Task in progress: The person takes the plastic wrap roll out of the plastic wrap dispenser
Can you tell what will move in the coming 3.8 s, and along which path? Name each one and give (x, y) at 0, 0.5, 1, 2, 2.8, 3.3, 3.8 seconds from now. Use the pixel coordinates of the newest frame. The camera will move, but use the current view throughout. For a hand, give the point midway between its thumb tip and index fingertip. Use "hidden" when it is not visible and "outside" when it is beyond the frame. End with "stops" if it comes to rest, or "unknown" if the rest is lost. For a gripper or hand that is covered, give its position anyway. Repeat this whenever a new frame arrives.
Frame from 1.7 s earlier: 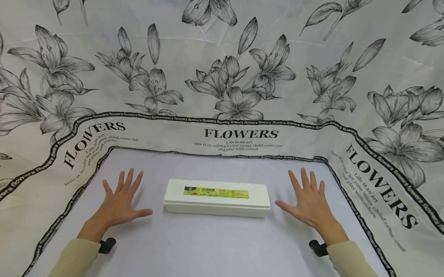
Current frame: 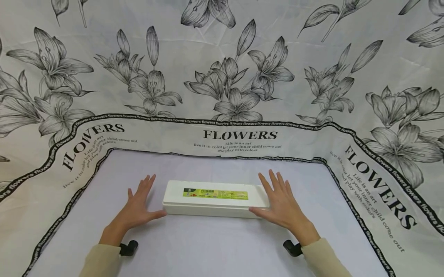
left hand: (169, 192) (174, 193) (178, 192) (183, 192) stops
right hand: (261, 190) (258, 192) (255, 193) (251, 197) stops

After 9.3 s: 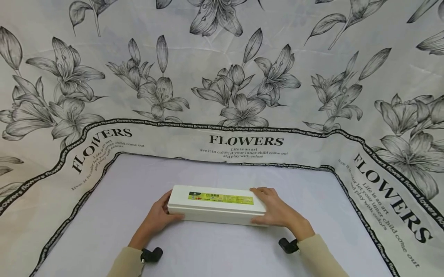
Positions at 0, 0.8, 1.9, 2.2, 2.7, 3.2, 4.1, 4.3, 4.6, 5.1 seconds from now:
white dispenser lid with green label: (221, 199) (222, 197) (224, 191) (227, 190) (230, 191) (235, 191) (246, 189) (248, 189) (252, 187) (258, 186)
right hand: (256, 203) (255, 202) (257, 197) (260, 197) (263, 197) (268, 198) (279, 198) (282, 199) (285, 199) (290, 198)

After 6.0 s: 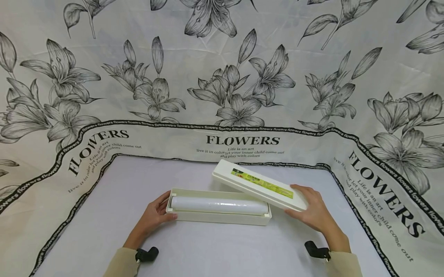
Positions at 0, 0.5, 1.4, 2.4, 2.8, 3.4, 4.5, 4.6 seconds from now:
white dispenser lid with green label: (262, 185) (264, 185) (269, 187) (283, 189) (291, 191) (299, 195) (308, 199) (309, 199)
right hand: (293, 196) (295, 197) (301, 201) (314, 204) (321, 208) (329, 213) (339, 218) (340, 219)

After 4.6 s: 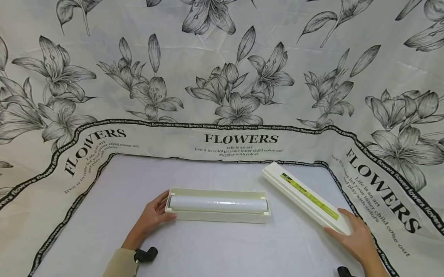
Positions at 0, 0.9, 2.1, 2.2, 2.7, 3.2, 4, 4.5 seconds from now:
white dispenser lid with green label: (307, 197) (315, 197) (322, 197) stops
right hand: (338, 216) (345, 217) (352, 216) (352, 216) (352, 215) (352, 217) (353, 217) (349, 219)

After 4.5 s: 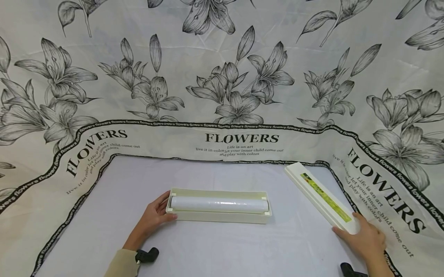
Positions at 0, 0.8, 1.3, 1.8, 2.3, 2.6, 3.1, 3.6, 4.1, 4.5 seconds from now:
right hand: (351, 219) (342, 216) (326, 208) (313, 204) (298, 200) (291, 196) (276, 192) (264, 195) (259, 197) (256, 199)

